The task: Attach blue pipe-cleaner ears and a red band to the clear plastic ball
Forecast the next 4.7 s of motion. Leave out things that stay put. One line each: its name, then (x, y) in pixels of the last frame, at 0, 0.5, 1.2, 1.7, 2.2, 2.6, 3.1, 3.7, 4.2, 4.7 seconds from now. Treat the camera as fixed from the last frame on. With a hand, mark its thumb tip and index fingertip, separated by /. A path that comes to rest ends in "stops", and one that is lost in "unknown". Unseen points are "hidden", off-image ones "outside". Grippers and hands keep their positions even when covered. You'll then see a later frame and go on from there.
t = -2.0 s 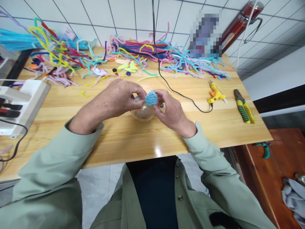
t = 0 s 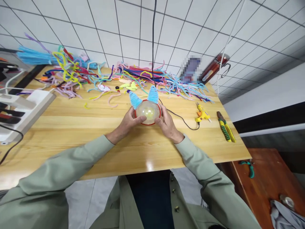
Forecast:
clear plastic ball with blue pipe-cleaner ears and striped back: (148, 112) (150, 117) (146, 114) (142, 121) (143, 122) stops
left hand: (147, 117)/(144, 106) (152, 125)/(146, 108) (149, 124)/(141, 107) (148, 135)/(136, 113) unknown
right hand: (154, 119)/(153, 102) (165, 108)/(164, 103) (160, 119)/(160, 104) (154, 140)/(159, 106) (150, 145)/(156, 111) (162, 123)/(160, 117) (160, 114)/(158, 115) (157, 114)/(158, 118) (149, 125)/(150, 109) (144, 130)/(148, 110)

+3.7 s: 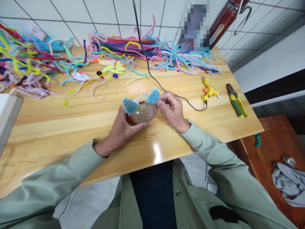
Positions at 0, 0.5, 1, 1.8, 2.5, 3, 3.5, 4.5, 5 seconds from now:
clear plastic ball with blue pipe-cleaner ears and striped back: (143, 112) (143, 112) (141, 113) (142, 114) (141, 113) (141, 111) (140, 110) (134, 106) (135, 108)
left hand: (149, 125)/(136, 104) (133, 112)/(133, 102) (136, 107)/(133, 103) (138, 109)/(134, 103) (137, 111)/(133, 102) (146, 119)/(132, 101) (145, 118)/(133, 101) (140, 114)/(125, 100) (141, 117)/(126, 99)
right hand: (156, 100)/(157, 104) (147, 117)/(146, 95) (142, 123)/(143, 97) (152, 98)/(153, 103) (150, 111)/(150, 95) (144, 117)/(146, 96) (152, 101)/(152, 100) unknown

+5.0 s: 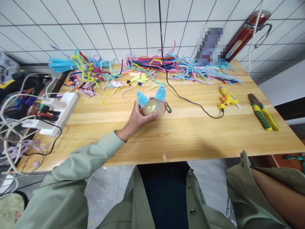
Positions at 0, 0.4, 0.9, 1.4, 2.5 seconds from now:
left hand: (158, 116)/(147, 101) (160, 118)/(148, 101) (159, 117)/(148, 100) (159, 121)/(151, 100) (155, 113)/(142, 97)

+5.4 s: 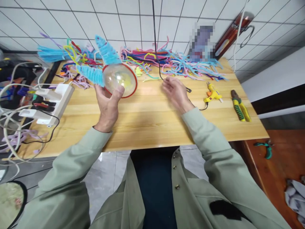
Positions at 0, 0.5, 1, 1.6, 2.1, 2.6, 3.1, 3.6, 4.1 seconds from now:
clear plastic ball with blue pipe-cleaner ears and striped back: hidden (139, 90) (150, 104) (149, 99) (146, 86) (147, 86) (152, 95) (150, 99) (150, 98)
right hand: (160, 84)/(159, 84) (167, 85)/(164, 91) (157, 107)/(157, 96) (160, 98)/(159, 92) (162, 93)/(163, 91) (153, 79)/(153, 79) (156, 93)/(159, 88) (152, 102)/(154, 89) (156, 102)/(154, 89)

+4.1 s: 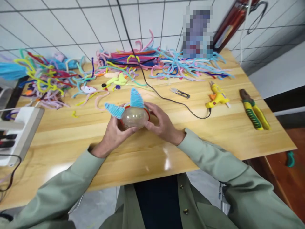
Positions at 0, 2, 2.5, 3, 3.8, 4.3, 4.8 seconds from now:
clear plastic ball with blue pipe-cleaner ears and striped back: (134, 117) (136, 123) (135, 123) (136, 125) (132, 130) (126, 132) (125, 131)
yellow hot glue gun: (218, 98) (218, 98) (218, 98) (218, 98) (218, 98) (216, 94) (199, 99)
left hand: (137, 127)/(125, 106) (142, 133)/(132, 107) (141, 133)/(133, 107) (136, 138)/(130, 105) (133, 120)/(130, 116) (123, 123)/(119, 118) (121, 124)/(119, 117)
right hand: (141, 124)/(140, 104) (141, 133)/(139, 105) (143, 124)/(141, 104) (141, 116)/(147, 111) (154, 112)/(154, 104) (206, 97)/(218, 103) unknown

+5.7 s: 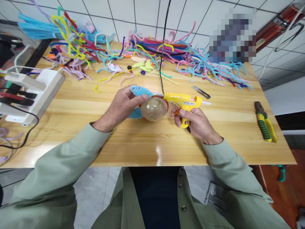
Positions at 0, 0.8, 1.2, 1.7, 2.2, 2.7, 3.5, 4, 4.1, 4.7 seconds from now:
left hand: (149, 96)/(143, 100) (152, 97)/(144, 100) (153, 98)/(145, 100) (152, 98)/(145, 99) (152, 98)/(145, 100) (152, 98)/(146, 100) (153, 98)/(145, 100) (152, 97)/(145, 100) (152, 97)/(146, 100) (154, 99)/(148, 100)

